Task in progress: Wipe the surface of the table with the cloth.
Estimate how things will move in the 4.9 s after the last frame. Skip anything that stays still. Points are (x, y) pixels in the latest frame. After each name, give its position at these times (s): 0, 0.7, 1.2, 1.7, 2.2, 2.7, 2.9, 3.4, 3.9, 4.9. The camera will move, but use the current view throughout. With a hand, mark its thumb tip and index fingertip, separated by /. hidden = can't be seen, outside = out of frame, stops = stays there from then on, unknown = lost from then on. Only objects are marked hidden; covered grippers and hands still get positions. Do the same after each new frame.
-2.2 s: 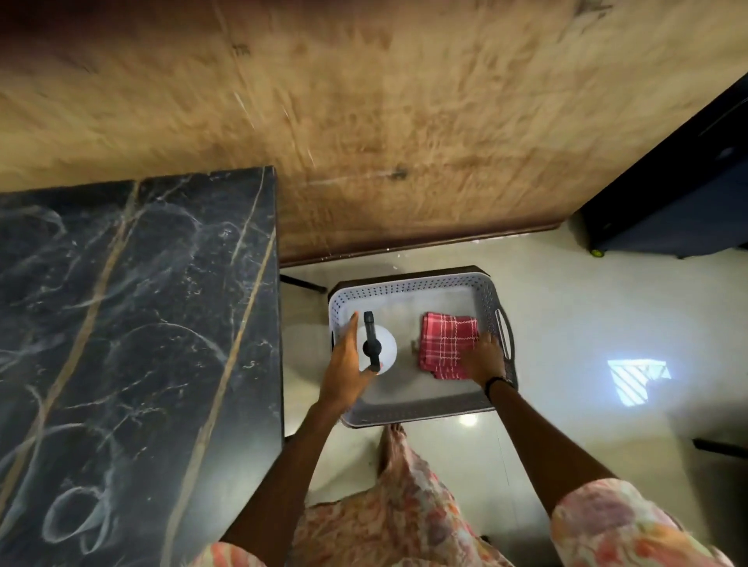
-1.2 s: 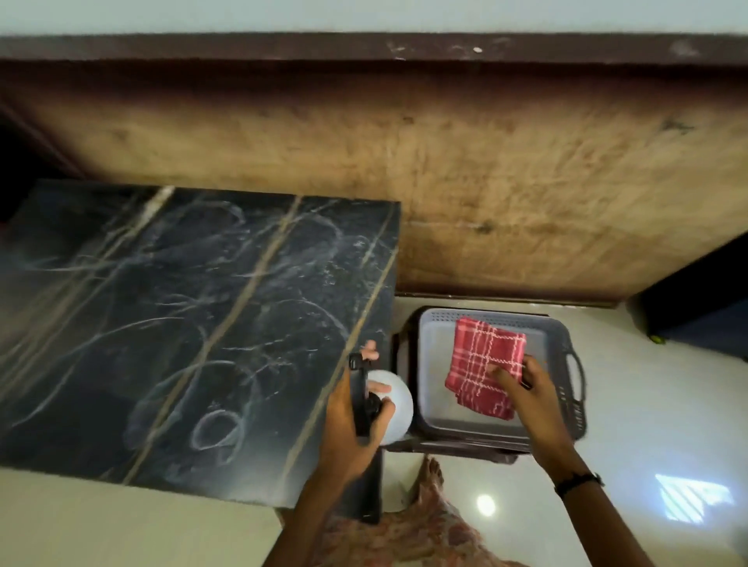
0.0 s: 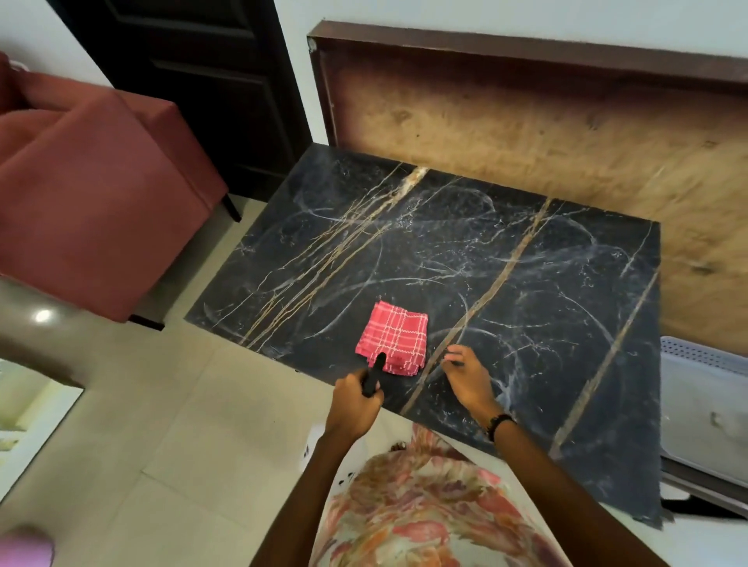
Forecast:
white spray bottle with black trigger: (345, 435) (352, 419) (343, 419) (343, 428) (356, 399) (350, 423) (341, 413) (259, 367) (153, 350) (146, 351)
red checked cloth: (394, 338) (394, 338) (394, 338) (394, 338) (394, 338) (394, 338) (394, 338) (357, 317) (252, 309) (250, 302)
left hand: (377, 386)/(376, 392) (398, 363)/(391, 362) (382, 356)/(380, 364) (380, 365)/(378, 374) (402, 346)/(401, 349) (396, 371)/(389, 371) (386, 359)/(384, 362) (264, 320)/(269, 320) (150, 301)/(157, 295) (140, 306)/(144, 299)
right hand: (447, 361)/(447, 352) (439, 372)/(432, 367) (440, 365)/(433, 363) (443, 364)/(436, 363) (443, 366)/(436, 365) (438, 353)/(432, 351) (428, 342)/(434, 336) (358, 308)/(359, 305) (237, 338)/(249, 323) (235, 324)/(237, 304)

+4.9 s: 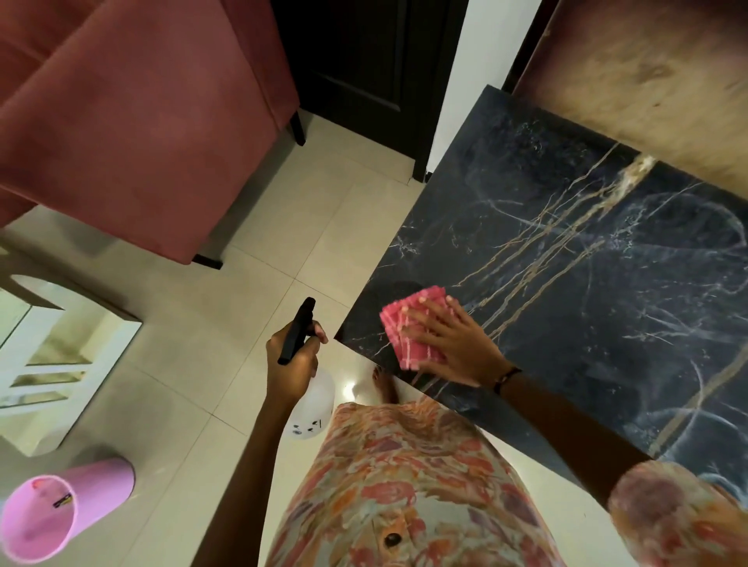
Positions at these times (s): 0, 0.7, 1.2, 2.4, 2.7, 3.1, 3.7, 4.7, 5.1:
white spray bottle with black trigger: (307, 388) (320, 374) (356, 330) (389, 272) (403, 251) (431, 220) (445, 202) stops
red checked cloth: (417, 326) (432, 308) (437, 325) (433, 259) (480, 204) (477, 220) (487, 187) (502, 101) (568, 143)
left hand: (311, 340)/(323, 337) (329, 324)/(344, 321) (368, 285)/(381, 282) (408, 231)/(414, 231) (425, 212)/(433, 213) (452, 185)/(465, 181) (467, 167)/(477, 162) (466, 174)/(476, 160) (471, 176)/(479, 165)
right hand: (413, 364)/(404, 328) (426, 344)/(420, 309) (434, 362)/(419, 330) (424, 293)/(415, 267) (462, 233)/(461, 211) (465, 250)/(458, 224) (476, 215)/(469, 191) (472, 118)/(483, 95) (542, 158)/(548, 146)

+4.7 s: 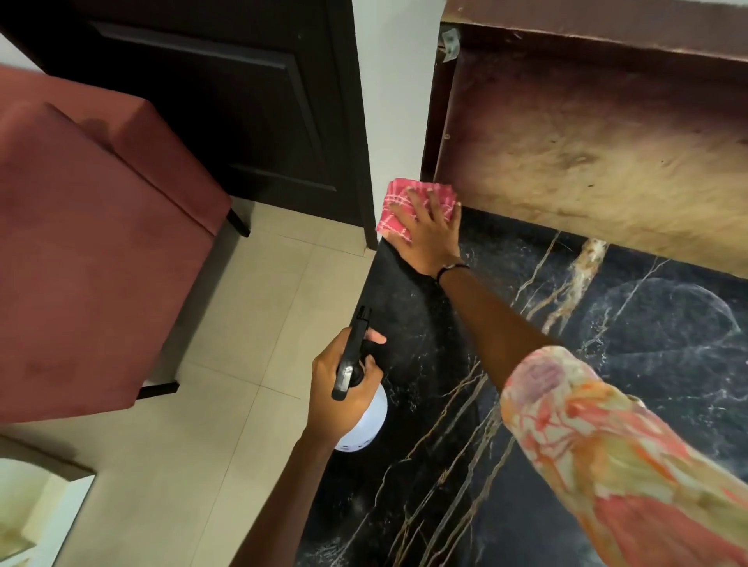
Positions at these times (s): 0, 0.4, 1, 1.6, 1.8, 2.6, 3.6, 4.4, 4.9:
white spray bottle with black trigger: (358, 403) (355, 404) (371, 409) (463, 430) (475, 444) (475, 526) outside outside outside
red checked cloth: (416, 212) (501, 252) (547, 289) (570, 304) (622, 264) (531, 331) (568, 390) (490, 438) (519, 515)
left hand: (373, 354)/(381, 338) (380, 356)/(386, 342) (401, 362)/(406, 350) (490, 374)/(514, 367) (499, 387)/(524, 382) (493, 454)/(520, 452) (475, 527)/(495, 526) outside outside
right hand: (388, 234)/(396, 204) (474, 275)/(481, 248) (525, 317)/(525, 285) (552, 339)/(544, 303) (591, 284)/(590, 254) (507, 367)/(503, 328) (550, 430)/(537, 386) (459, 478)/(461, 430) (482, 555)/(488, 500)

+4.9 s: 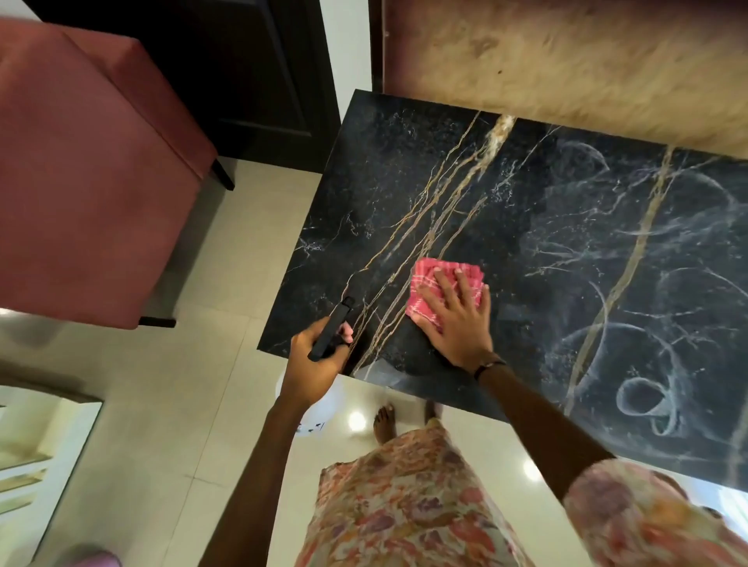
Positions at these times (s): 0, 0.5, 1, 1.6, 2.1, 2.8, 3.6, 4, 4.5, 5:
white spray bottle with black trigger: (311, 386) (307, 409) (363, 408) (450, 396) (486, 380) (498, 338) (495, 259) (505, 230) (510, 203) (495, 201)
red checked cloth: (445, 291) (454, 361) (473, 388) (543, 403) (537, 359) (564, 315) (599, 232) (553, 224) (554, 162) (561, 129)
left hand: (346, 344)/(352, 334) (345, 364)/(353, 357) (403, 370)/(414, 362) (484, 357)/(500, 350) (514, 340)/(527, 335) (526, 299)/(536, 294) (524, 234)/(539, 227) (537, 203)/(548, 199) (543, 174)/(556, 168) (527, 169)/(537, 164)
right hand: (419, 318)/(425, 290) (439, 395)/(433, 360) (456, 423)/(452, 387) (536, 446)/(521, 407) (536, 398)/(518, 367) (562, 349)/(544, 319) (583, 255)/(577, 230) (546, 250)/(535, 225) (540, 184)/(533, 169) (540, 143)/(537, 130)

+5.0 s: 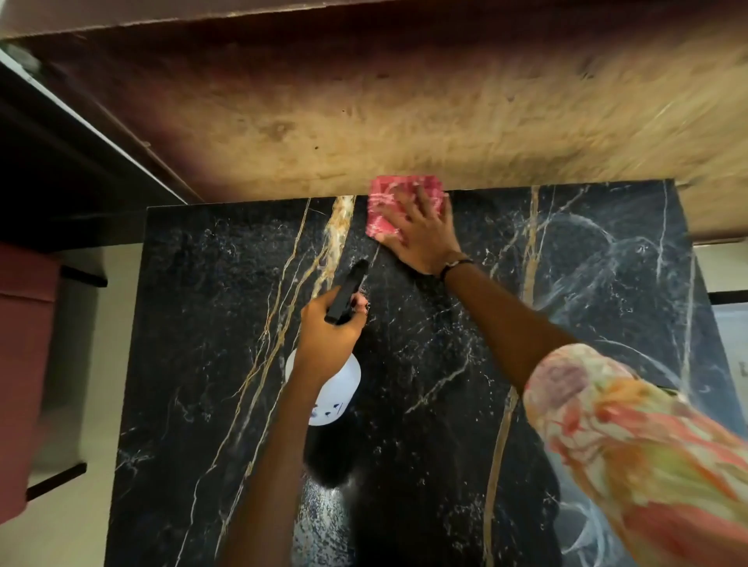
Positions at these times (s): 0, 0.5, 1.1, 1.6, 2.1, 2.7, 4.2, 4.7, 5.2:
white spray bottle with black trigger: (327, 372) (338, 371) (444, 368) (482, 385) (507, 418) (516, 482) outside outside outside
red checked cloth: (404, 207) (523, 211) (576, 204) (592, 264) (552, 332) (561, 381) (624, 469) (653, 562) outside
left hand: (362, 306)/(368, 303) (374, 306)/(383, 303) (466, 306)/(483, 302) (502, 321)/(519, 318) (525, 347)/(545, 348) (536, 399)/(550, 403) outside outside outside
right hand: (383, 236)/(382, 207) (496, 233)/(502, 203) (553, 226)/(551, 198) (577, 295)/(563, 263) (550, 373)/(529, 339) (559, 424)/(539, 387) (604, 511)/(593, 461) outside/(621, 554) outside

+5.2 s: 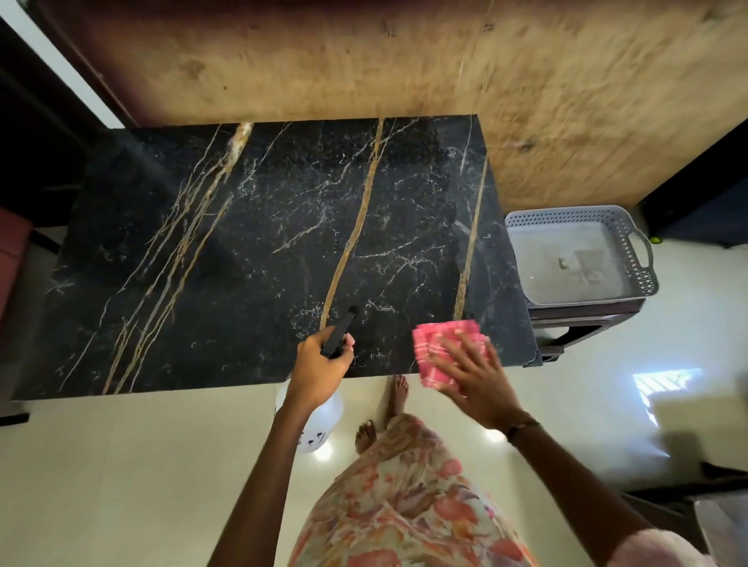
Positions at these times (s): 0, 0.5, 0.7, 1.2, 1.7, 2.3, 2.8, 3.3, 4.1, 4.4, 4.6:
white spray bottle with black trigger: (313, 402) (363, 351) (386, 315) (409, 233) (419, 193) (407, 175) (368, 173) (229, 192) (90, 215) (150, 200) (219, 192)
red checked cloth: (449, 353) (499, 333) (497, 258) (478, 190) (473, 148) (459, 112) (404, 120) (296, 122) (124, 130) (211, 127) (299, 127)
left hand: (351, 346)/(355, 345) (401, 300)/(403, 299) (419, 271)/(422, 268) (432, 197)/(436, 195) (440, 160)/(443, 160) (425, 147)/(430, 143) (381, 142)/(389, 135) (242, 156)/(246, 146) (110, 184)/(108, 172) (172, 167)/(173, 159) (242, 162)/(244, 152)
right hand: (438, 382)/(433, 353) (492, 363)/(481, 336) (482, 279)/(479, 257) (468, 211)/(462, 196) (463, 165)/(457, 154) (445, 122)/(443, 114) (391, 124)/(394, 112) (280, 123)/(285, 114) (115, 145)/(107, 129) (200, 139)/(200, 128) (288, 138)/(289, 127)

